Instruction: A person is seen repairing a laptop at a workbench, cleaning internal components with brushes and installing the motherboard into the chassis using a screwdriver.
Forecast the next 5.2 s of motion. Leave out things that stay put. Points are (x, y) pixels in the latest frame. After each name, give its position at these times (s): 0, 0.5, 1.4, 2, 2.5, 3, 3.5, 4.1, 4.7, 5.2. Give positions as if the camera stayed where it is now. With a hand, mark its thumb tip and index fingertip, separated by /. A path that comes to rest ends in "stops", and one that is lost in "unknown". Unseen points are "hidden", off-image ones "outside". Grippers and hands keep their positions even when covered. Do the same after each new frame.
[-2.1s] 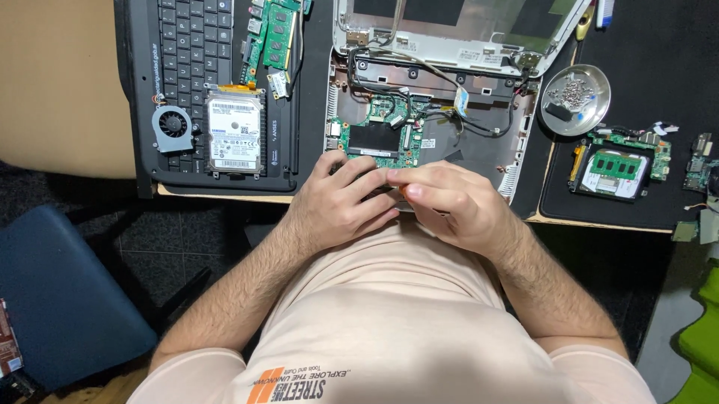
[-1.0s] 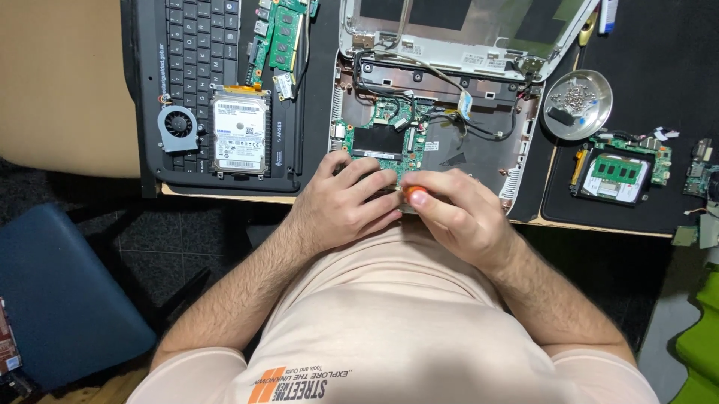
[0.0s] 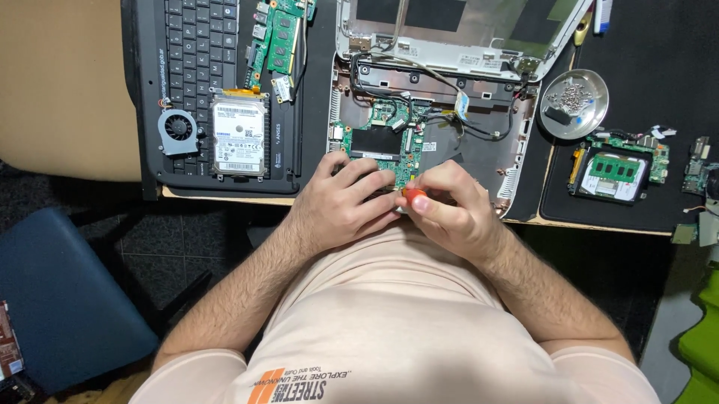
orange-handled screwdriver: (412, 194) (412, 195) (452, 186) (642, 101) (613, 105) (637, 107) (651, 105) (649, 115) (508, 151) (506, 155)
left hand: (402, 211)/(397, 198) (402, 212)/(393, 200) (411, 211)/(411, 194) (403, 206)/(396, 192) (406, 213)/(395, 190) (406, 213)/(393, 190) (406, 213)/(393, 190) (404, 203)/(397, 185) (444, 170)/(453, 168) (439, 174)/(442, 176)
right hand: (407, 198)/(409, 201) (405, 200)/(401, 205) (434, 190)/(442, 186) (619, 106)/(688, 97) (589, 110)/(656, 97) (614, 109)/(685, 101) (632, 104)/(674, 93) (631, 109)/(662, 108) (493, 154)/(519, 129) (490, 155)/(516, 134)

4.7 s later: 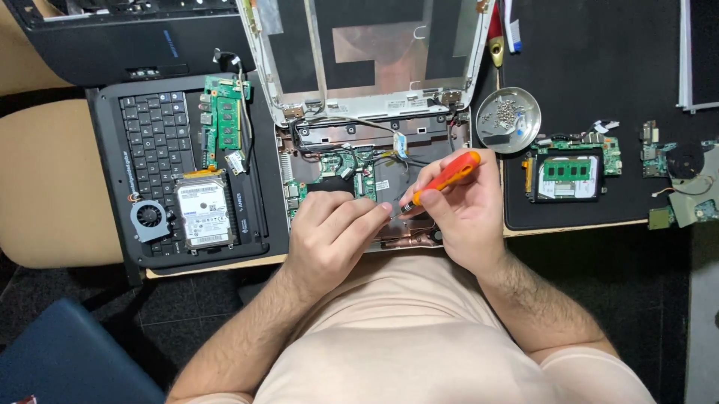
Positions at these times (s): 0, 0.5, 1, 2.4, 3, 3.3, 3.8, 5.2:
orange-handled screwdriver: (440, 182) (438, 187) (435, 189) (398, 197) (416, 235) (428, 235) (566, 132) (464, 195)
left hand: (382, 213)/(388, 210) (379, 217)/(381, 219) (378, 217)/(379, 219) (334, 239)/(336, 236) (381, 245)/(384, 246) (397, 250)/(391, 247) (345, 251)/(335, 244) (373, 235)/(370, 220)
right hand: (426, 188)/(447, 159) (422, 191)/(444, 166) (419, 195)/(442, 172) (394, 199)/(407, 168) (383, 245)/(379, 240) (402, 242)/(404, 241) (553, 133)/(560, 141) (471, 195)/(476, 181)

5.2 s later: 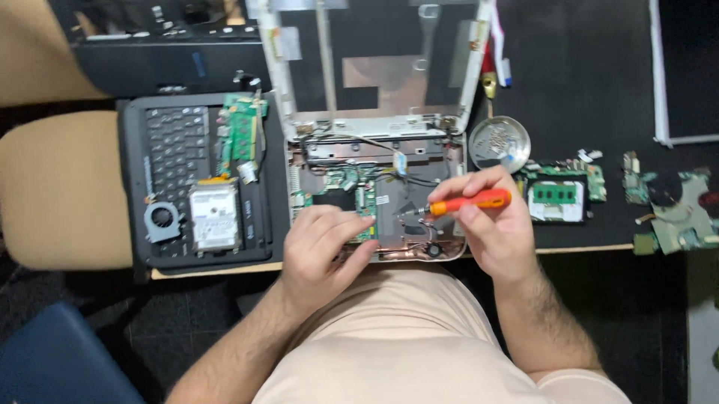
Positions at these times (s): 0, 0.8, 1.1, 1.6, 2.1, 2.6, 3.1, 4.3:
orange-handled screwdriver: (461, 204) (431, 211) (431, 213) (426, 220) (419, 224) (420, 209) (404, 206) (298, 246)
left hand: (374, 237)/(373, 221) (373, 224)/(373, 226) (372, 223)/(372, 225) (377, 226)/(379, 224) (377, 229)/(376, 229) (374, 227)/(371, 226) (296, 241)/(293, 241) (307, 263)/(298, 248)
right hand: (466, 204)/(471, 193) (435, 214)/(439, 199) (432, 215)/(439, 201) (414, 229)/(464, 204) (408, 231)/(441, 211) (409, 217)/(445, 184) (394, 214)/(439, 180) (301, 249)/(297, 242)

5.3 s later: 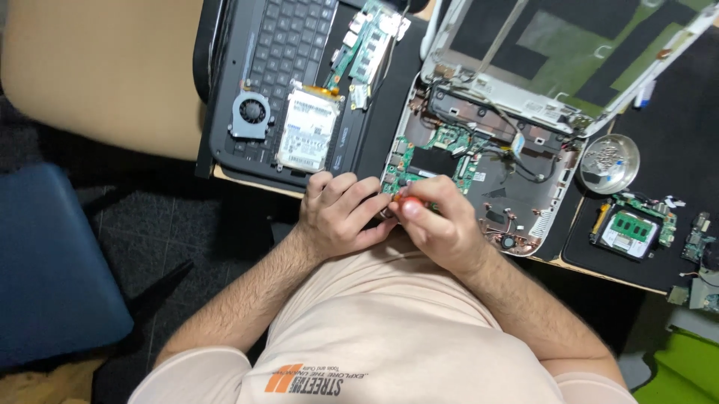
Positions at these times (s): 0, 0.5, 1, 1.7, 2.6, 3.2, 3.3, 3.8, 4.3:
orange-handled screwdriver: (407, 204) (398, 194) (411, 195) (408, 197) (401, 203) (486, 225) (526, 228) (661, 205) (633, 195)
left hand: (397, 215)/(389, 197) (400, 217)/(390, 197) (402, 219)/(386, 200) (402, 219)/(385, 200) (404, 220)/(388, 198) (406, 219)/(401, 199) (413, 219)/(408, 201) (452, 219)/(440, 187) (440, 220)/(430, 202)
right hand: (397, 204)/(400, 204) (398, 205)/(391, 193) (402, 200)/(412, 195) (398, 200)/(404, 197) (397, 204)/(395, 201) (466, 224)/(497, 205) (505, 230)/(555, 206) (629, 212)/(690, 187) (607, 208)/(648, 177)

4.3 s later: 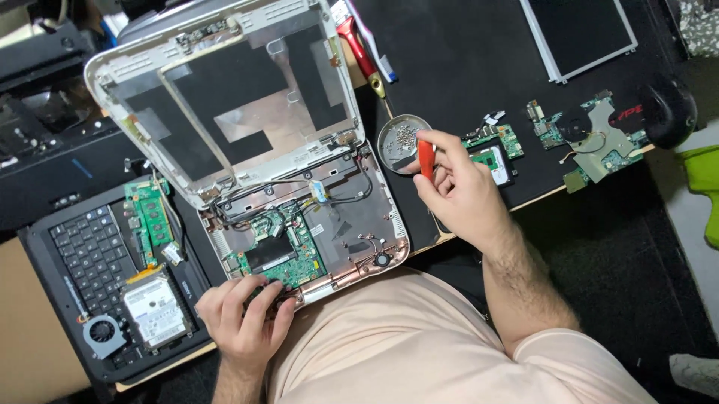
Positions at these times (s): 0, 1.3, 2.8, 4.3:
orange-handled screwdriver: (426, 157) (429, 128) (441, 105) (450, 113)
right hand: (421, 179)/(421, 138) (418, 137)/(446, 107) (430, 118)/(454, 84) (440, 123)/(466, 83)

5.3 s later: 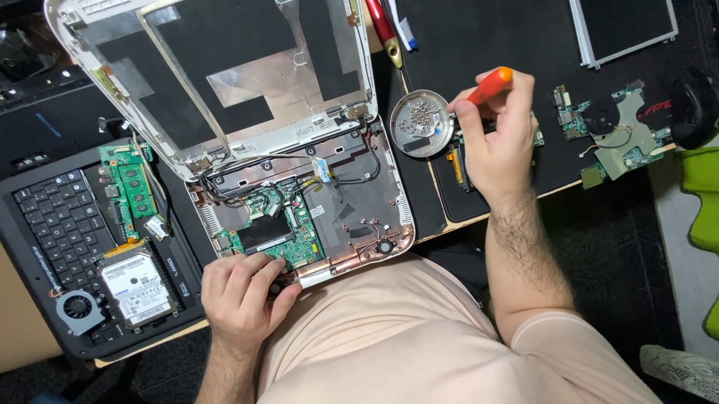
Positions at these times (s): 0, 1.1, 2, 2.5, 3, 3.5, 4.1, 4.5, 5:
orange-handled screwdriver: (481, 91) (467, 92) (470, 98) (452, 106) (359, 185) (346, 199) (334, 217) (324, 221) (242, 187)
left hand: (299, 285)/(280, 265) (299, 285)/(280, 265) (300, 288)/(281, 266) (296, 290)/(277, 269) (302, 257)/(289, 244) (295, 252)/(295, 251) (296, 250)/(298, 246) (298, 247)/(298, 242) (273, 240)/(228, 217)
right hand: (461, 100)/(481, 85) (449, 99)/(472, 81) (452, 99)/(473, 83) (441, 107)/(457, 81) (355, 191)/(360, 159) (341, 207)/(345, 173) (319, 241)/(356, 181) (317, 238)/(345, 184) (243, 202)/(238, 155)

